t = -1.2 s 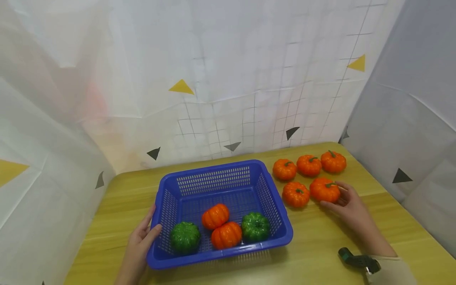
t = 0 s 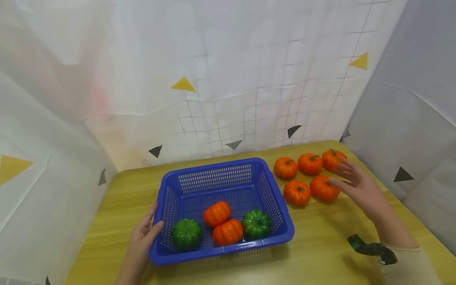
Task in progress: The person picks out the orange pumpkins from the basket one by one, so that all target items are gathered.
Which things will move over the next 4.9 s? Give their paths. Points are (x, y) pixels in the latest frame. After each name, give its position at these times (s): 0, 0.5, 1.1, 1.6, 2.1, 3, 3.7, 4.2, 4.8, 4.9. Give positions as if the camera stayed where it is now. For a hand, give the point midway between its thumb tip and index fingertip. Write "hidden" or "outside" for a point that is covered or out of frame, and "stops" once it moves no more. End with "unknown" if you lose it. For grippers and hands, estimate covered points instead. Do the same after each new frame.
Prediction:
small orange pumpkin: (217, 214) (217, 214) (217, 214) (217, 214) (216, 215) (217, 205) (221, 182) (250, 175) (315, 169) (324, 170)
right hand: (339, 168) (276, 153) (221, 183) (211, 206) (214, 212) (219, 208) (224, 182) (255, 172) (321, 167) (331, 168)

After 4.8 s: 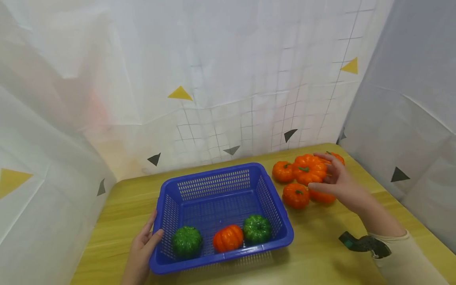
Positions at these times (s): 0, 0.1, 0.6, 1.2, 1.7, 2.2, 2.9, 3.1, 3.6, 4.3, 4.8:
small orange pumpkin: (310, 170) (318, 171) (352, 176) (362, 185) (355, 187) (352, 186) (353, 190) stops
right hand: (316, 169) (326, 169) (362, 176) (373, 186) (367, 187) (368, 187) (353, 161) (321, 155) (257, 172) (223, 213) (224, 227)

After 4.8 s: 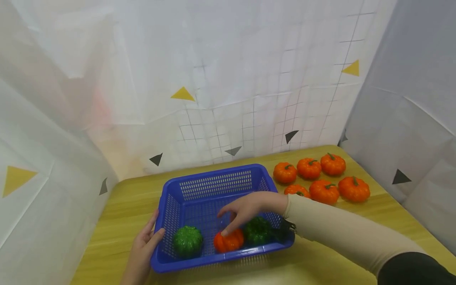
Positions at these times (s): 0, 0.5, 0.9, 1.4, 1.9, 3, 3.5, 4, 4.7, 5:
small orange pumpkin: (229, 240) (229, 240) (227, 240) (226, 233) (225, 219) (246, 196) (270, 194) (300, 203) (319, 213) (320, 217)
right hand: (225, 226) (226, 235) (223, 237) (223, 228) (225, 218) (250, 193) (276, 191) (308, 203) (326, 212) (328, 217)

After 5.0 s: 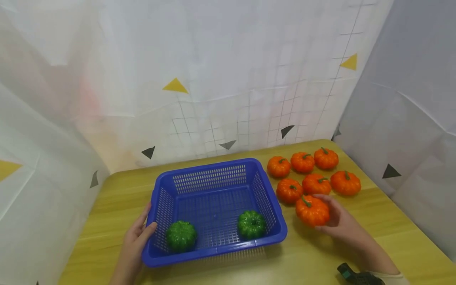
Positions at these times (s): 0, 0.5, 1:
small orange pumpkin: (312, 211) (308, 223) (307, 225)
right hand: (320, 211) (316, 222) (316, 225)

